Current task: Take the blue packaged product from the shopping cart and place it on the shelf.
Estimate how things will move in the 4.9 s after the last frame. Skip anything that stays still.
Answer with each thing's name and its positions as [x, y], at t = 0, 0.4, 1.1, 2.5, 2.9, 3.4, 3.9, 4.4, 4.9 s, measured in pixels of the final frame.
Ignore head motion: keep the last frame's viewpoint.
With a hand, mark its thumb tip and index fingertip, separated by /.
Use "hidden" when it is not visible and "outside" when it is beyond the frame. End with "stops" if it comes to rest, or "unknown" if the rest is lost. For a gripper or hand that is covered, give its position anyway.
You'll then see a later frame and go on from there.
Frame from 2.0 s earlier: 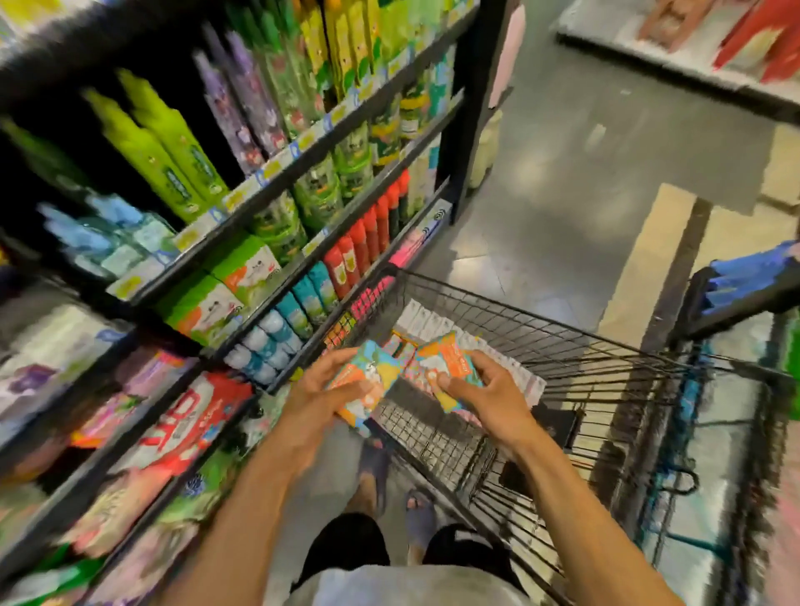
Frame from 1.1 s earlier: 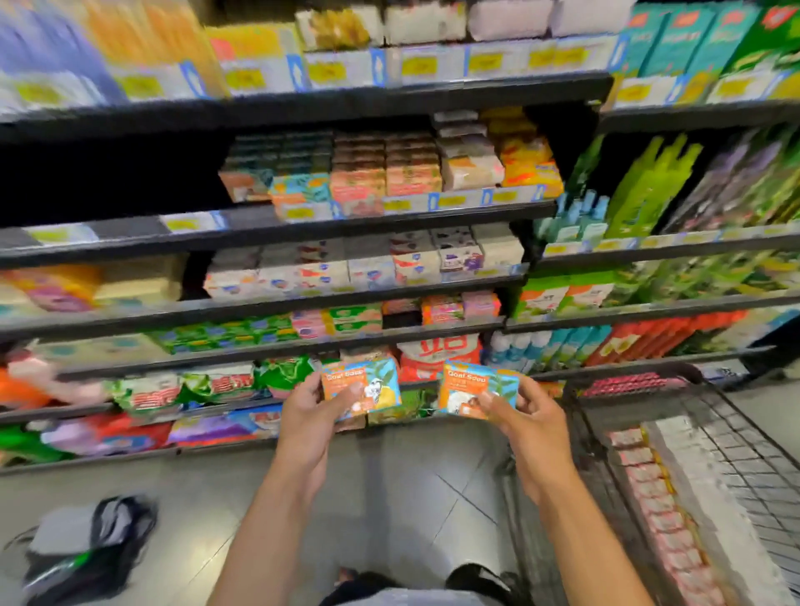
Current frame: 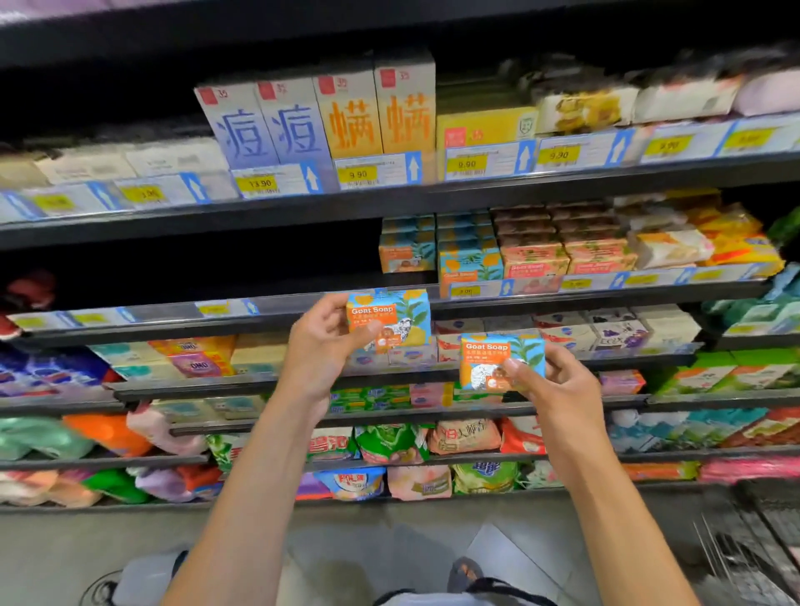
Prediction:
blue and orange Goat Soap box: [389, 319] [390, 259] [398, 266] [394, 244] stops
blue and orange Goat Soap box: [502, 362] [488, 325] [463, 330] [415, 297] [388, 259] [400, 263] [405, 276] [403, 278] [401, 272]
left hand: [381, 324]/[365, 299] [383, 265]/[368, 241] [391, 279]/[378, 256] [402, 306]/[403, 276] [373, 270]/[372, 243] [387, 270]/[387, 243] [393, 285]/[393, 259] [387, 288]/[388, 263] [404, 338]/[414, 305]
right hand: [507, 361]/[515, 347] [493, 329]/[505, 313] [467, 334]/[485, 315] [425, 301]/[447, 277] [448, 286]/[464, 257] [450, 286]/[459, 259] [452, 285]/[459, 258] [452, 287]/[457, 257] [478, 347]/[498, 312]

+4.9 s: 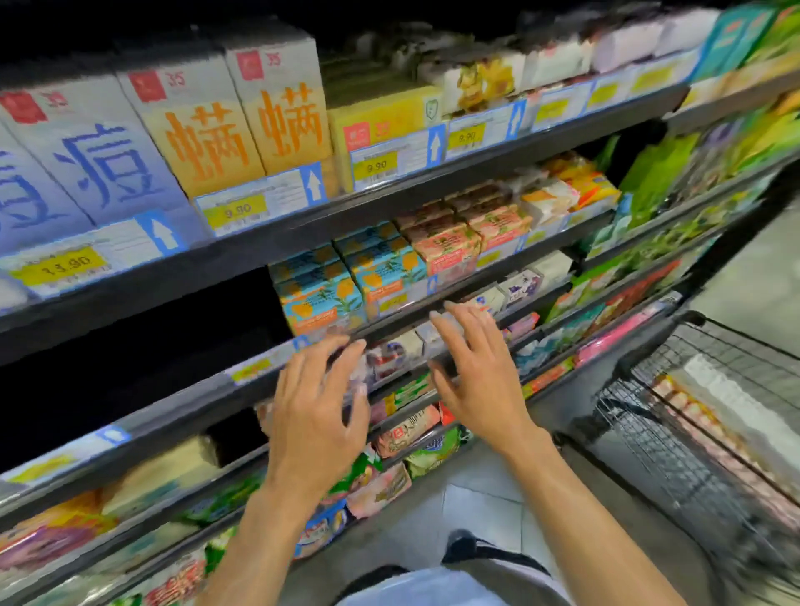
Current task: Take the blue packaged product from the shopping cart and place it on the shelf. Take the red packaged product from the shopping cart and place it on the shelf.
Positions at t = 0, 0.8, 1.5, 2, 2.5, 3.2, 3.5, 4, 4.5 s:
red and white Goat Soap box: [666, 389] [666, 389] [666, 389] [666, 389] [666, 389] [663, 387] [662, 389] [681, 358] [743, 303]
red and white Goat Soap box: [678, 400] [678, 400] [678, 400] [678, 400] [678, 400] [675, 399] [673, 401] [715, 370] [794, 316]
left hand: [359, 386]/[354, 343] [720, 448]/[693, 406] [759, 386]/[752, 359] [721, 359]/[715, 340] [687, 380]/[675, 364] [663, 398]/[650, 386] [664, 403]/[650, 392] [684, 374]/[665, 361] [739, 298]/[735, 304]
right hand: [434, 358]/[439, 314] outside outside [778, 394]/outside [707, 403]/[718, 394] [665, 406]/[687, 398] [665, 404]/[683, 397] [699, 373]/[721, 363] [792, 313]/[782, 308]

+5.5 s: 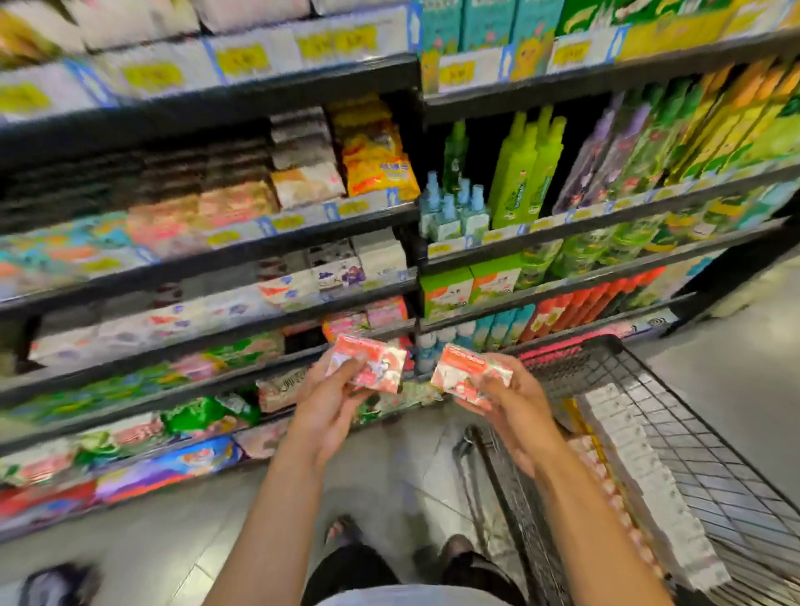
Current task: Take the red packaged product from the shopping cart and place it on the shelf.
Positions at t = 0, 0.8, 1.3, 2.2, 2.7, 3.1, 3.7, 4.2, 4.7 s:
red and white Goat Soap box: [368, 364] outside outside outside outside outside outside outside outside
red and white Goat Soap box: [470, 377] [100, 421] [24, 382] outside [12, 321] [4, 325] outside outside outside
left hand: [370, 362]/[368, 349] outside outside outside outside outside outside outside outside
right hand: [472, 384]/[476, 363] [84, 420]/[118, 398] [11, 384]/[45, 358] outside/[15, 271] [12, 327]/[40, 302] outside/[39, 304] outside/[34, 316] outside/[2, 307] outside

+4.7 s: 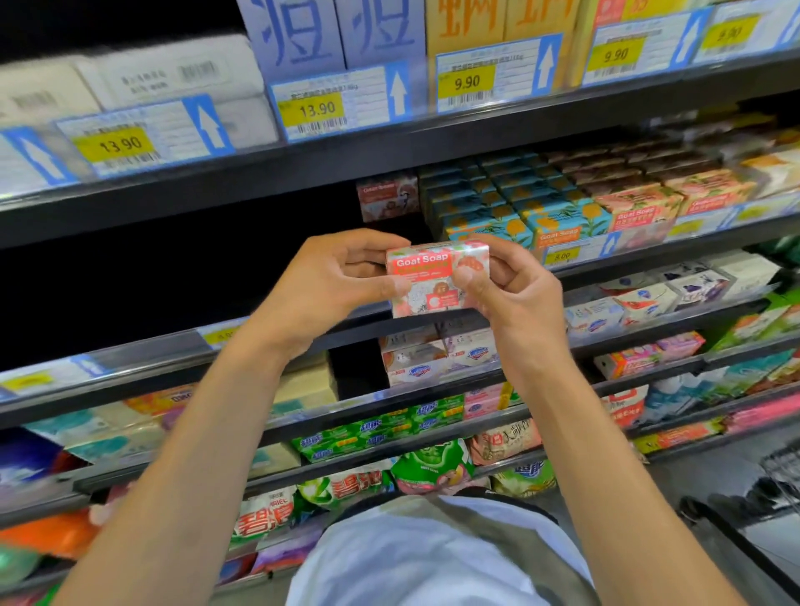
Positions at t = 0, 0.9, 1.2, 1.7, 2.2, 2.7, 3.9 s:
red and white Goat Soap box: [438, 277] [397, 226] [394, 222] [393, 211] [393, 211] [389, 207] hidden
left hand: [409, 282]/[406, 247] [371, 231]/[374, 205] [369, 231]/[366, 204] [371, 221]/[364, 199] [374, 215]/[363, 196] [371, 284]/[368, 245] outside
right hand: [457, 268]/[472, 240] [456, 270]/[468, 233] [455, 270]/[469, 233] [457, 271]/[471, 234] [457, 271]/[469, 233] [469, 279]/[495, 227] outside

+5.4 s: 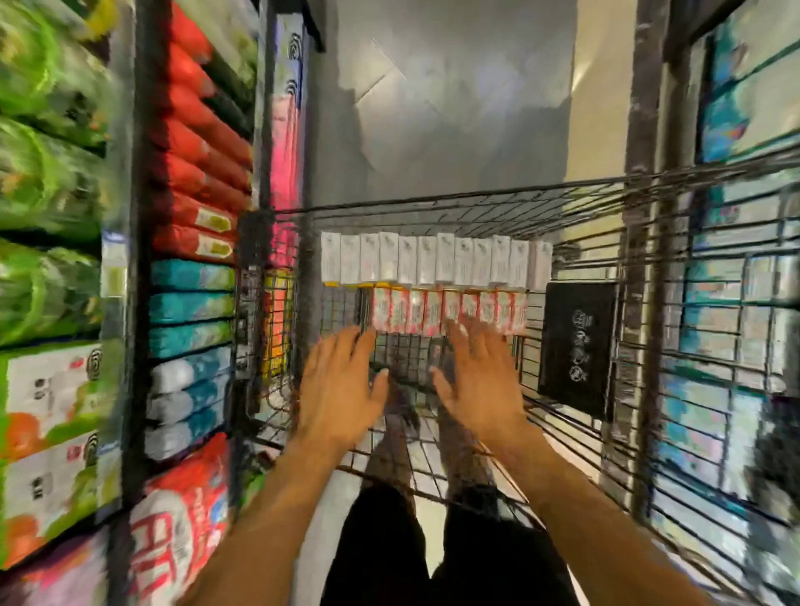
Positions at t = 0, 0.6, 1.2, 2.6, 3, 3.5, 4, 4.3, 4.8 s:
red and white Goat Soap box: [381, 310] [381, 310] [368, 304] [219, 500] outside outside outside outside hidden
red and white Goat Soap box: [399, 311] [399, 311] [392, 315] [327, 497] outside outside outside outside outside
left hand: [384, 369]/[366, 331] [386, 328]/[371, 304] [381, 316]/[369, 308] [199, 488]/[196, 452] outside outside outside outside unknown
right hand: [434, 367]/[455, 323] [396, 338]/[402, 300] [395, 333]/[401, 293] [329, 525]/[305, 458] outside/[290, 604] outside outside outside unknown

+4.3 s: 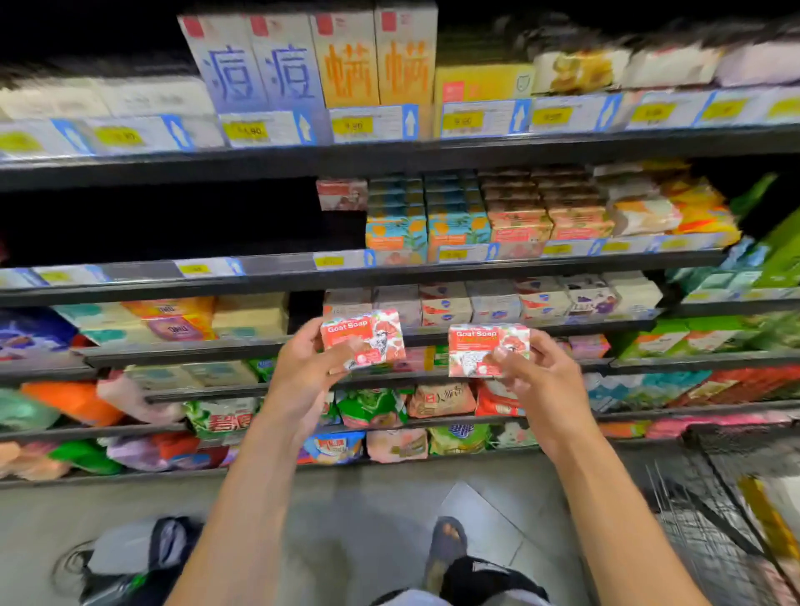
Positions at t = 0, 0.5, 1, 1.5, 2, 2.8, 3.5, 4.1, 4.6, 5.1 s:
red and white Goat Soap box: [362, 339] [316, 254] [316, 220] [330, 214] [335, 207] [344, 206] [326, 199] stops
red and white Goat Soap box: [489, 351] [439, 273] [409, 269] [397, 276] [380, 284] [378, 284] [343, 257] [334, 225] [340, 222] [340, 217]
left hand: [366, 344]/[353, 323] [313, 261]/[301, 240] [310, 226]/[303, 200] [313, 223]/[310, 201] [317, 218]/[311, 192] [326, 214]/[319, 191] [324, 266]/[328, 233] [314, 228]/[315, 204] [323, 229]/[319, 206] [325, 225]/[317, 202]
right hand: [491, 356]/[499, 338] [443, 272]/[456, 256] [414, 275]/[426, 261] [400, 279]/[416, 263] [384, 290]/[399, 269] [383, 291]/[398, 269] [347, 262]/[374, 233] [377, 260]/[388, 228] stops

